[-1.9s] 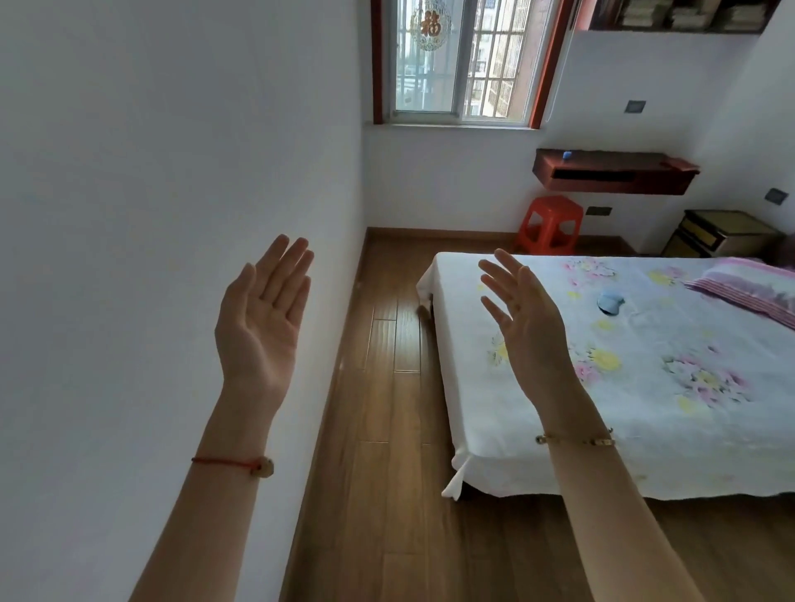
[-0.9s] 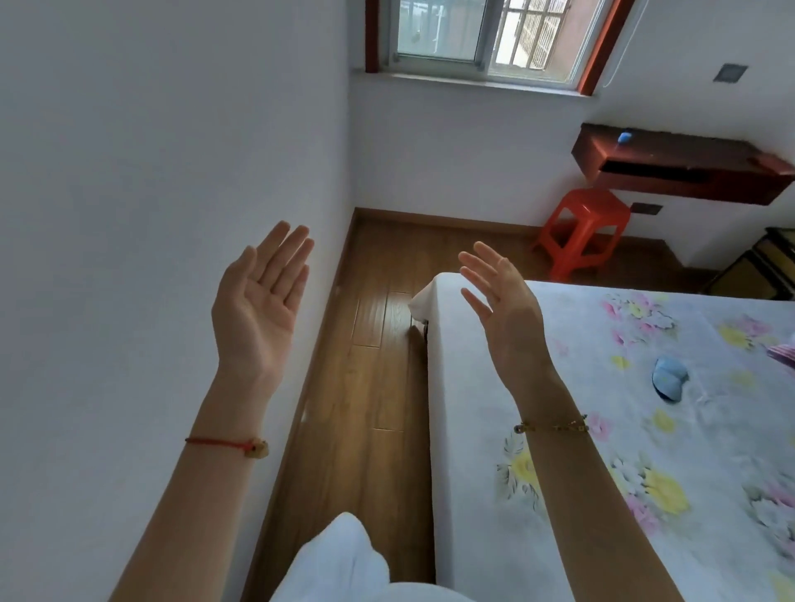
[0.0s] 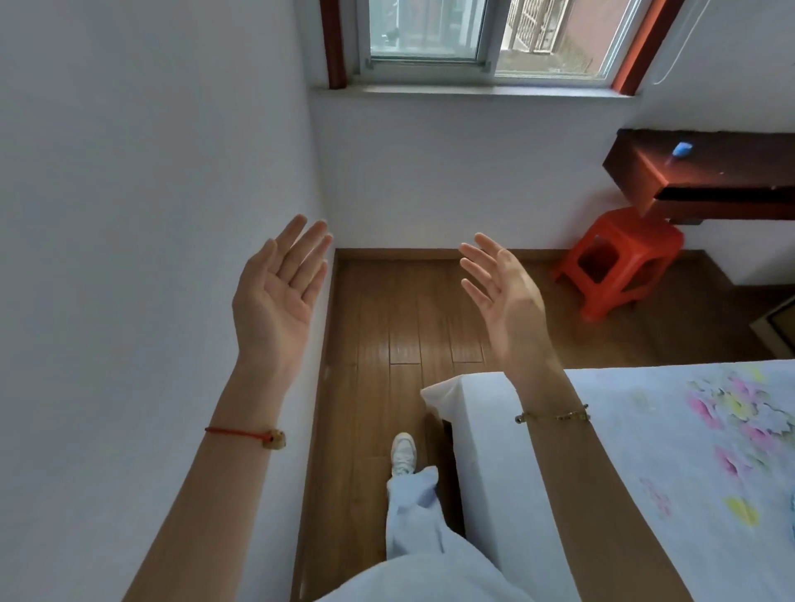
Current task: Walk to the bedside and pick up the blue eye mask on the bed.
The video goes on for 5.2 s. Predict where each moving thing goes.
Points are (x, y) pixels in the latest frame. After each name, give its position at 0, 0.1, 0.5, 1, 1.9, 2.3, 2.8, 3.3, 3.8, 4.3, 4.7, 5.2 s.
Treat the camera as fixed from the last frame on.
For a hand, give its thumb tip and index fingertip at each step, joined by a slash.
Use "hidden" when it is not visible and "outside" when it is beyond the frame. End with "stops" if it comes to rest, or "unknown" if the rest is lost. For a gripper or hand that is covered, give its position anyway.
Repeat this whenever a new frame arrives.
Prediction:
left hand: (271, 244)/(306, 221) (294, 206)/(324, 187) (380, 95)/(399, 88) (497, 58)/(517, 58) (719, 67)/(740, 78) outside outside outside outside outside outside outside
right hand: (501, 251)/(475, 235) (492, 218)/(469, 205) (517, 116)/(500, 112) (594, 100)/(585, 94) (785, 123)/(786, 125) outside outside outside outside outside outside outside

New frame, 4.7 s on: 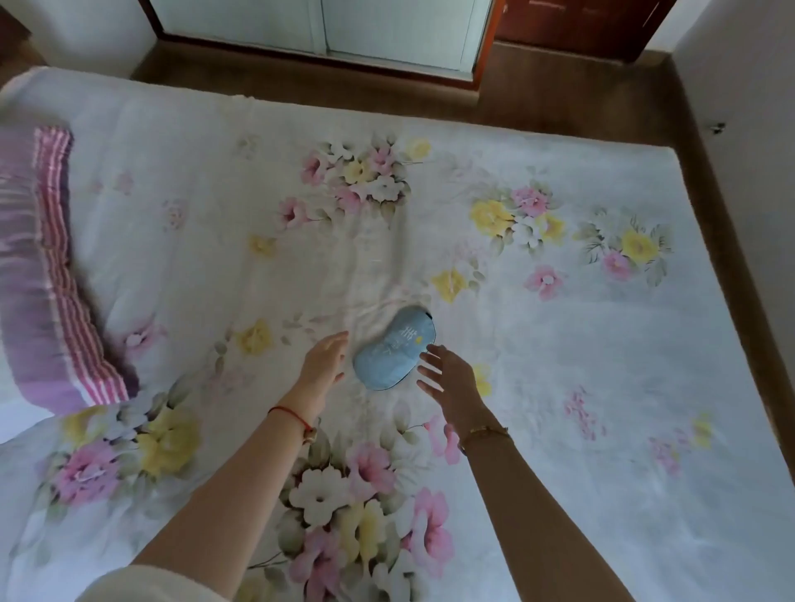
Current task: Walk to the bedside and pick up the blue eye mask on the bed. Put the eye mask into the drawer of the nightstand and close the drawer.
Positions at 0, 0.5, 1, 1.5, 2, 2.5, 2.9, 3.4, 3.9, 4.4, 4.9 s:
blue eye mask: (395, 348) (397, 348) (420, 372) (413, 382) (352, 382) (365, 380) (383, 377) (378, 376) (328, 329) (89, 369) hidden
left hand: (344, 339)/(349, 333) (363, 369)/(367, 351) (412, 437)/(409, 421) (409, 402)/(410, 380) (319, 394)/(320, 383) (344, 395)/(343, 375) (368, 391)/(371, 374) (372, 382)/(369, 382) (316, 342)/(294, 327) outside unknown
right hand: (435, 350)/(422, 351) (404, 366)/(397, 366) (437, 404)/(436, 399) (427, 382)/(417, 383) (382, 395)/(379, 377) (370, 375)/(358, 376) (392, 382)/(402, 381) (385, 383)/(392, 380) (339, 323)/(338, 327) (88, 328)/(113, 347) unknown

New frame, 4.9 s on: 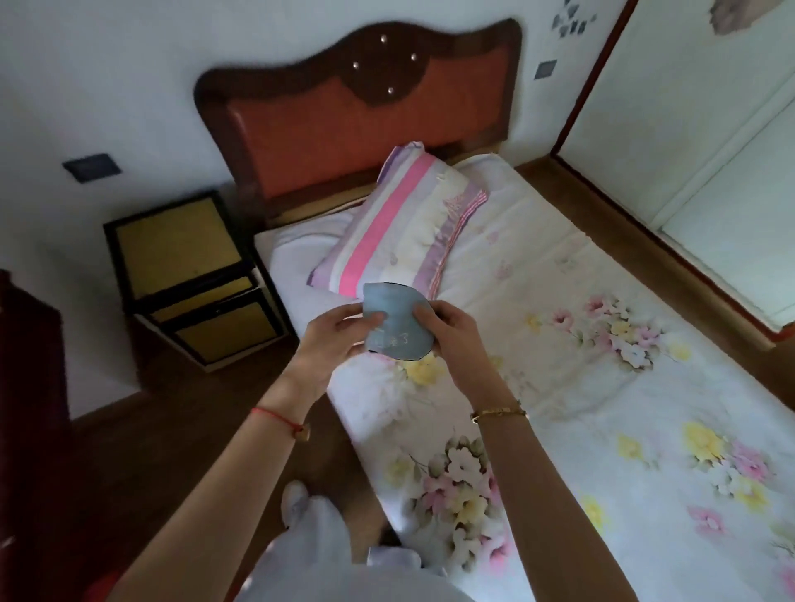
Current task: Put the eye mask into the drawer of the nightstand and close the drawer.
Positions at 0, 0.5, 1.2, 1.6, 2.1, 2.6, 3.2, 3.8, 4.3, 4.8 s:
blue eye mask: (397, 321) (163, 282) (139, 267) (180, 283) (221, 312) (233, 317) (232, 318) (234, 327) (227, 322) (208, 297)
yellow nightstand drawer with black trim: (202, 299) (202, 299) (202, 299) (202, 299) (202, 299) (202, 299) (207, 304) (208, 319) stops
left hand: (383, 320)/(380, 312) (144, 282)/(151, 279) (112, 268)/(120, 268) (157, 289)/(160, 286) (204, 316)/(202, 311) (201, 310)/(203, 310) (197, 314)/(203, 317) (199, 325)/(201, 331) (203, 328)/(213, 332) (196, 301)/(193, 299)
right hand: (416, 309)/(411, 318) (183, 262)/(187, 273) (155, 251)/(164, 260) (190, 270)/(194, 275) (227, 303)/(227, 304) (241, 310)/(239, 311) (240, 310)/(239, 309) (242, 319)/(240, 319) (235, 313)/(234, 313) (214, 286)/(219, 289)

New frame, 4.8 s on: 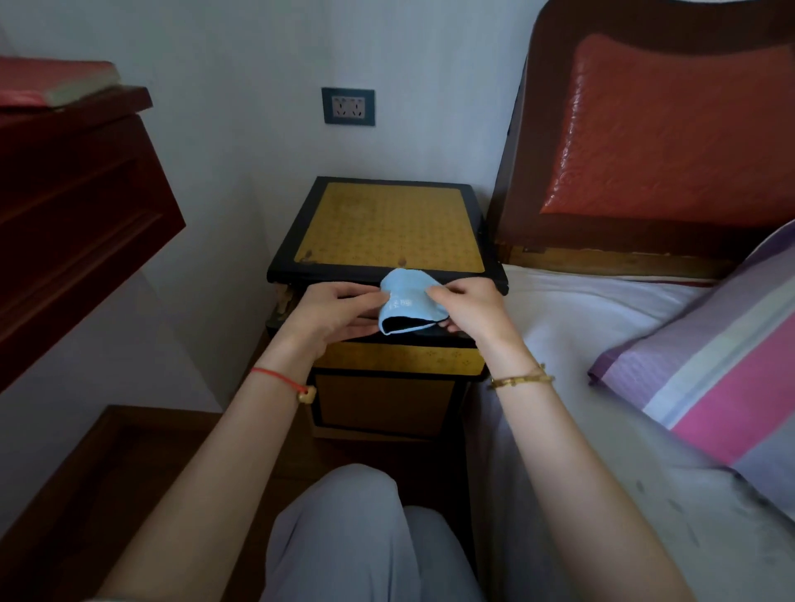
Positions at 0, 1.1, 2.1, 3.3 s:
blue eye mask: (410, 302) (406, 312) (385, 293) hidden
yellow nightstand drawer with black trim: (388, 357) (388, 357) (386, 332) (384, 312)
left hand: (390, 297)/(383, 294) (383, 310)/(388, 292) (356, 338)/(365, 315) (363, 328)/(368, 301)
right hand: (430, 287)/(431, 301) (426, 315)/(440, 321) (422, 349)/(430, 321) (427, 330)/(431, 305)

